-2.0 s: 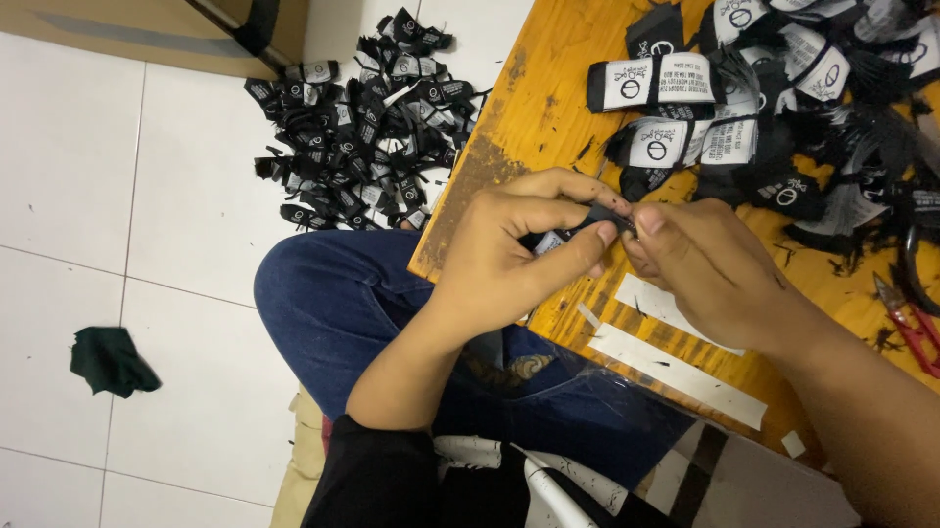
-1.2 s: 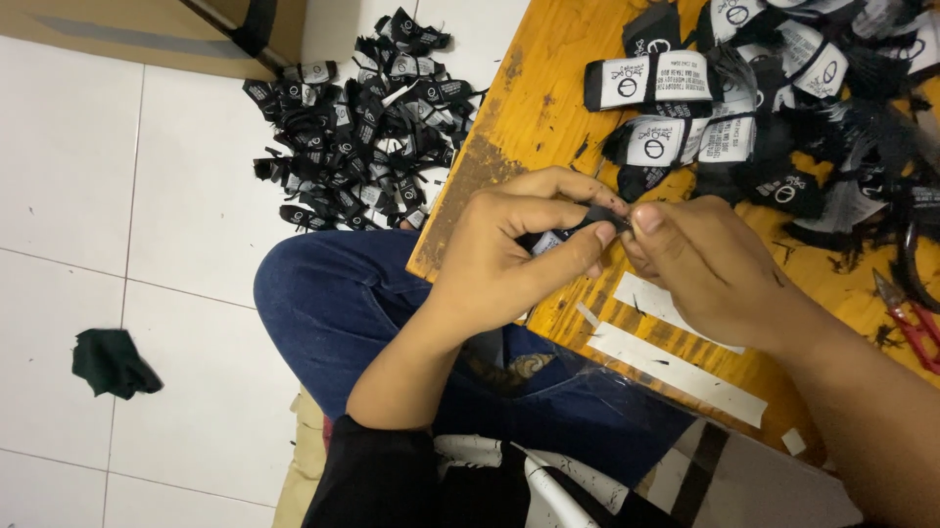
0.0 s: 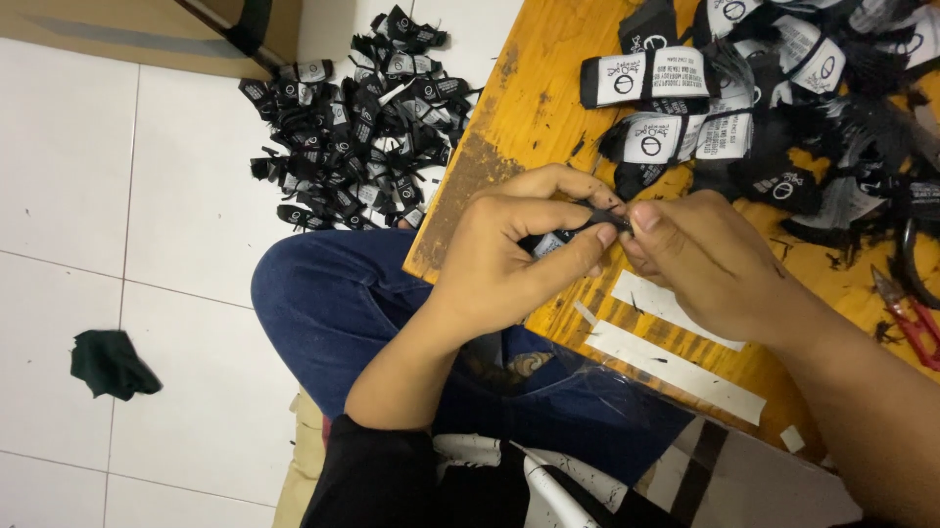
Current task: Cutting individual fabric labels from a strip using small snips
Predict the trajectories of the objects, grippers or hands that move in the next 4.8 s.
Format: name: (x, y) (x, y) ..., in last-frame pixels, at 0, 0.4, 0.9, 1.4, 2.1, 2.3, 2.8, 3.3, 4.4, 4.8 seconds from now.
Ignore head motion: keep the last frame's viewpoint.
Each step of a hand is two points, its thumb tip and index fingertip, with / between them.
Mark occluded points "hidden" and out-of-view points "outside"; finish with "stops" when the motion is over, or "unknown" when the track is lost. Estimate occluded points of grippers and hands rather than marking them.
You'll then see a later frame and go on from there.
bundle of black and white fabric labels: (564, 235) (565, 232) (561, 230) (592, 223) (589, 219) (601, 225) (599, 228) (591, 248) (574, 248) (570, 244)
small black thread snips: (626, 226) (624, 223) (624, 221) (715, 184) (706, 191) (712, 189) (718, 200) (728, 191) (732, 185) (721, 192)
left hand: (604, 246)/(614, 247) (605, 242)/(612, 250) (605, 240)/(606, 260) (572, 224)/(623, 209) (598, 226)/(590, 120) (614, 230)/(604, 136) (615, 232)/(601, 188) (607, 236)/(606, 227) (602, 236)/(610, 221) (606, 239)/(602, 230)
right hand: (636, 217)/(651, 285) (637, 215)/(652, 280) (636, 211)/(647, 276) (641, 222)/(644, 164) (619, 219)/(647, 192) (613, 224)/(647, 182) (627, 217)/(647, 207) (652, 213)/(657, 203) (639, 216)/(645, 199) (636, 225)/(638, 211)

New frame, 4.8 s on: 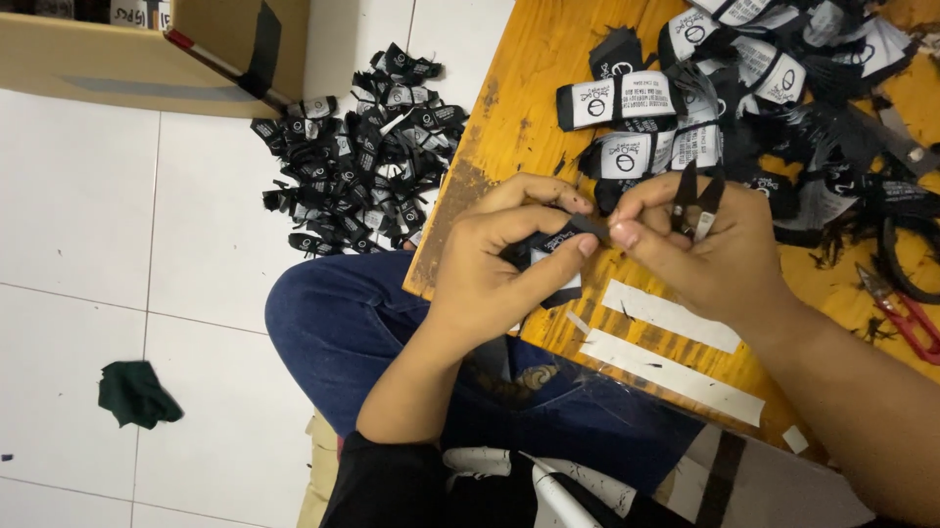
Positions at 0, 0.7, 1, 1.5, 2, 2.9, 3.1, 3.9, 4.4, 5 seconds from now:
bundle of black and white fabric labels: (555, 258) (545, 251) (544, 251) (545, 252) (550, 257) (570, 249) (568, 237) (596, 266) (589, 271) (585, 278)
small black thread snips: (695, 204) (605, 227) (602, 227) (602, 224) (604, 236) (660, 228) (639, 258) (695, 221) (677, 222) (672, 216)
left hand: (586, 252)/(583, 244) (573, 237)/(577, 218) (571, 236)/(575, 224) (572, 237)/(577, 223) (589, 254)/(591, 239) (551, 219)/(599, 212) (564, 226)/(571, 164) (598, 257)/(598, 231) (591, 261)/(597, 249) (590, 266)/(595, 252)
right hand: (618, 238)/(618, 225) (628, 211)/(630, 273) (622, 213)/(621, 271) (620, 214)/(629, 273) (619, 218)/(618, 270) (588, 250)/(598, 220) (584, 280)/(589, 258) (611, 236)/(625, 225) (599, 248)/(608, 230) (621, 233)/(613, 237)

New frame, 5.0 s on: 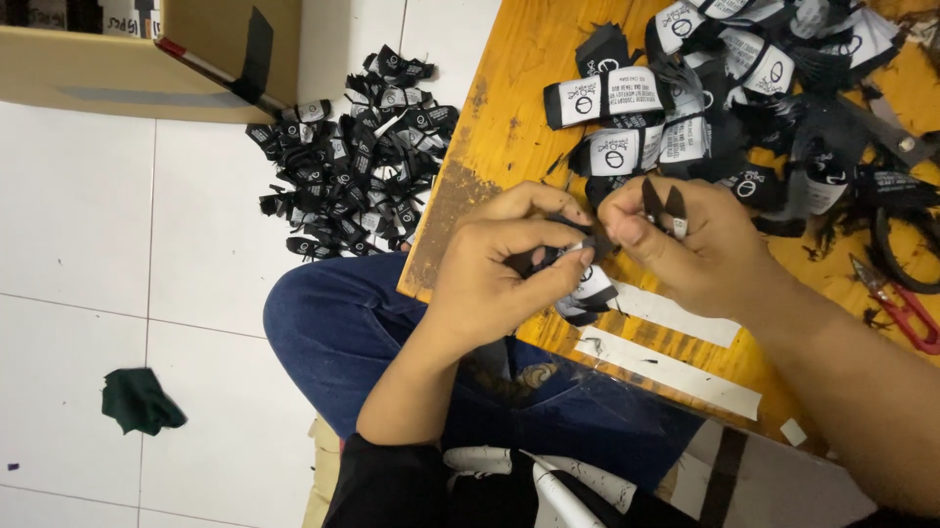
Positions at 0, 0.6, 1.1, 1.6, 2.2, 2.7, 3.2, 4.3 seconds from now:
bundle of black and white fabric labels: (579, 276) (558, 261) stops
small black thread snips: (665, 211) (642, 230) (605, 227) (599, 230) stops
left hand: (583, 264)/(588, 250) (570, 251)/(571, 240) (562, 237)/(564, 218) (567, 241)/(564, 237) (568, 243)/(564, 238) (566, 242)/(565, 238) (570, 245)/(570, 241) (576, 247)/(575, 243)
right hand: (615, 230)/(607, 235) (627, 229)/(609, 252) (618, 214)/(611, 267) (609, 222)/(617, 275) (606, 220)/(625, 277) (606, 220)/(631, 275) stops

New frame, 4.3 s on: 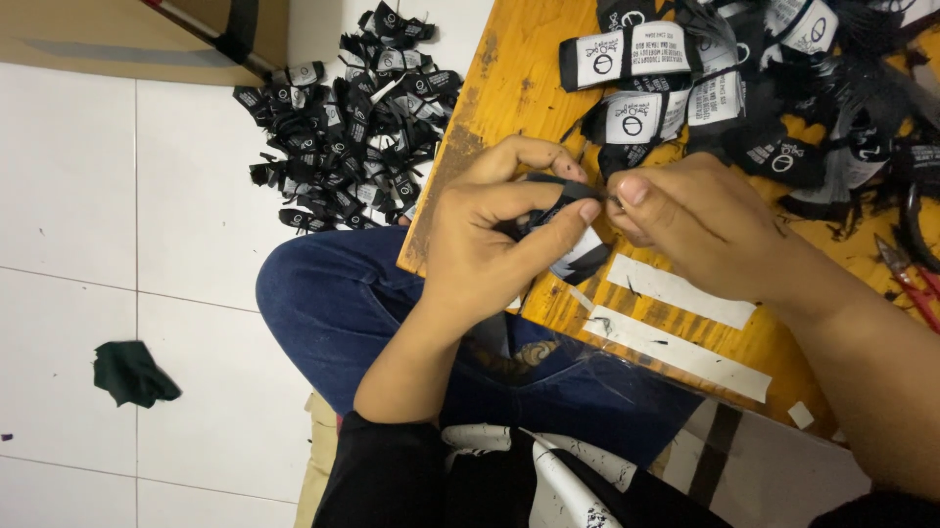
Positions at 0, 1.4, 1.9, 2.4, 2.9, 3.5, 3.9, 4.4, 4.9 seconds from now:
bundle of black and white fabric labels: (566, 229) (569, 232) (580, 216) (588, 220) (591, 219) (600, 216) (605, 212) (600, 211) (605, 224)
small black thread snips: (611, 198) (613, 202) (674, 208) (685, 174) (677, 172) (674, 174) (693, 168) (696, 170) (695, 184)
left hand: (590, 217)/(590, 213) (596, 224)/(601, 217) (565, 188)/(609, 184) (578, 206)/(552, 93) (589, 211)/(552, 177) (599, 218)/(574, 191) (602, 219)/(582, 183) (569, 195)/(567, 203) (596, 210)/(600, 208)
right hand: (625, 188)/(653, 249) (623, 188)/(661, 246) (606, 225)/(605, 216) (604, 212)/(625, 175) (607, 202)/(626, 163) (610, 194)/(616, 183) (620, 189)/(634, 180) (621, 193)/(635, 187) (622, 215)/(633, 198)

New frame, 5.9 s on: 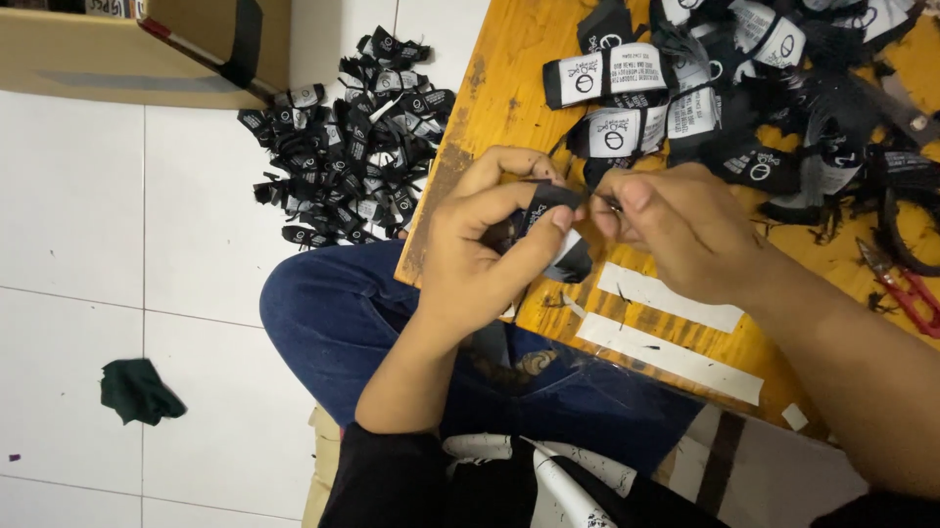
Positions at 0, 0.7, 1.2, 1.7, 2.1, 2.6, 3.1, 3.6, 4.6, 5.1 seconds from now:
small black thread snips: (608, 204) (594, 204) (585, 199) (588, 196) (584, 197) (587, 193) (589, 195) (589, 195) (587, 196) (599, 199)
left hand: (565, 224)/(570, 209) (559, 218)/(560, 206) (557, 209)/(550, 201) (554, 212)/(560, 204) (554, 208)/(556, 200) (557, 210)/(558, 202) (549, 211)/(564, 204) (548, 209)/(559, 206) (551, 213)/(556, 202) (558, 213)/(564, 198)
right hand: (624, 188)/(609, 237) (607, 194)/(617, 252) (598, 194)/(619, 249) (601, 190)/(620, 249) (594, 197)/(618, 245) (601, 192)/(620, 247) (602, 190)/(613, 245) (604, 186)/(612, 247) (603, 188)/(622, 246) (610, 185)/(629, 249)

